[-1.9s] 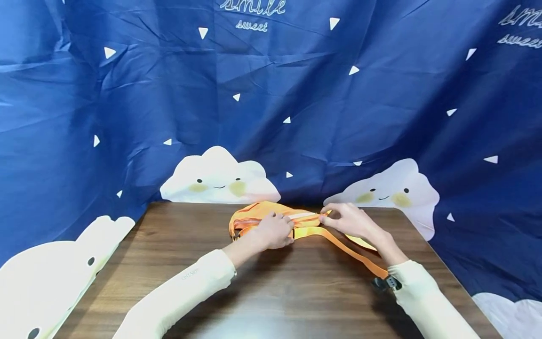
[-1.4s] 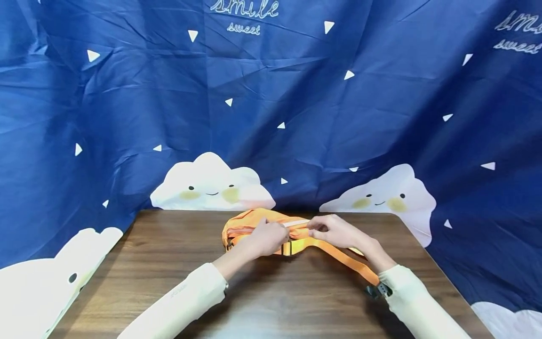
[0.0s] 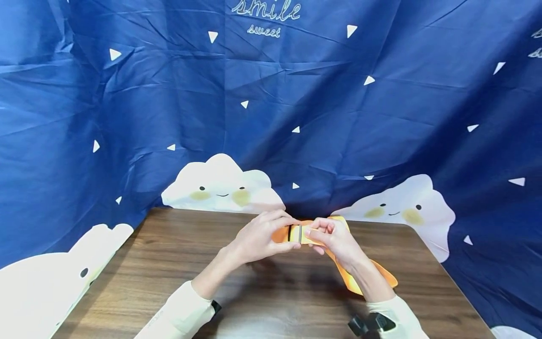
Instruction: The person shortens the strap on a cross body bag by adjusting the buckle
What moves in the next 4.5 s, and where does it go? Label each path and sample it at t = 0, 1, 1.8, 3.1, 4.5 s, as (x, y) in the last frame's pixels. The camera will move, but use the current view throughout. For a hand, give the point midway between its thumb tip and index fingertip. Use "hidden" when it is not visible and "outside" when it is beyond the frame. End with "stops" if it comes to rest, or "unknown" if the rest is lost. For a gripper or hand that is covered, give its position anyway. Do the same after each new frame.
orange cross body bag with strap: (293, 234) (295, 233) (295, 242) (298, 246) (299, 246)
left hand: (306, 235) (305, 237) (305, 246) (311, 250) (313, 252)
right hand: (312, 234) (313, 230) (311, 239) (316, 244) (315, 245)

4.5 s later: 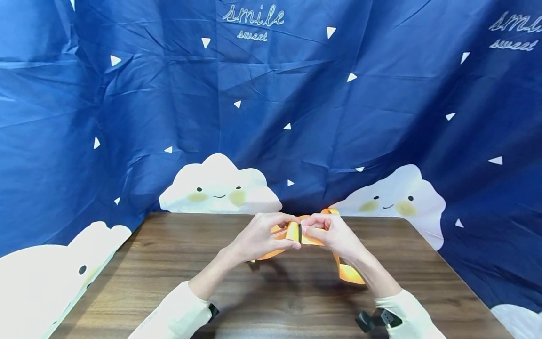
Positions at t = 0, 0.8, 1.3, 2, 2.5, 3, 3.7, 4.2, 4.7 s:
right hand: (308, 230) (307, 227) (311, 230) (310, 231) (310, 232) (308, 233) (313, 234) (319, 227) (311, 226)

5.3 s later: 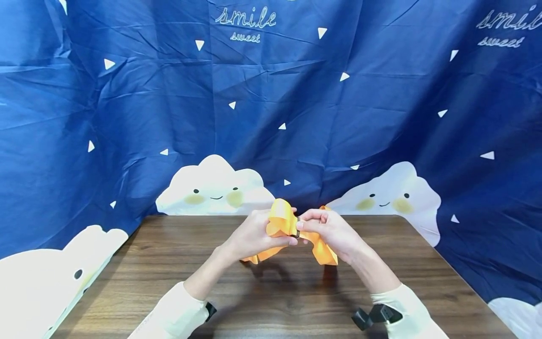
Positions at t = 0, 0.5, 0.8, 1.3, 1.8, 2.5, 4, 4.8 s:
left hand: (302, 233) (301, 230) (300, 231) (294, 231) (285, 234) (305, 228) (302, 233) (302, 228)
right hand: (303, 226) (312, 216) (323, 207) (341, 199) (344, 198) (307, 225) (314, 232) (320, 227)

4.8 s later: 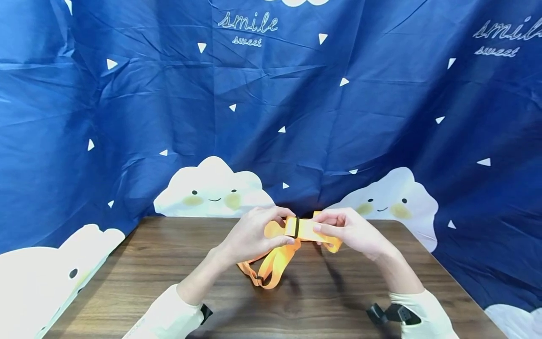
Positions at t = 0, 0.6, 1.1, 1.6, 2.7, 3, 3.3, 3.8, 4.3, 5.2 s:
right hand: (319, 229) (314, 228) (312, 229) (313, 229) (303, 237) (306, 233) (312, 226) (322, 217) (330, 212) (308, 232)

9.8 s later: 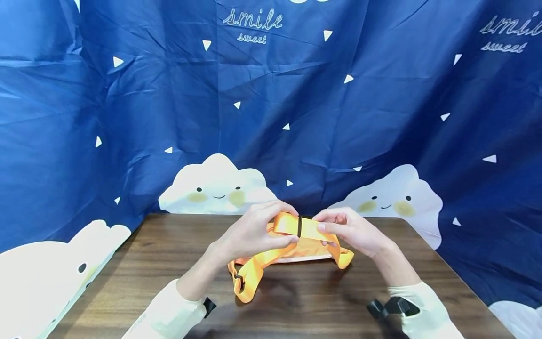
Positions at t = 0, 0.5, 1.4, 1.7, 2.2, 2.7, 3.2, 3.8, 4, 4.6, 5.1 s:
left hand: (302, 230) (304, 232) (312, 230) (314, 237) (313, 235) (310, 237) (309, 238) (305, 231) (303, 232) (290, 231) (297, 216)
right hand: (320, 228) (320, 228) (319, 232) (325, 226) (327, 221) (327, 218) (328, 219) (334, 217) (337, 213) (365, 198) (349, 202)

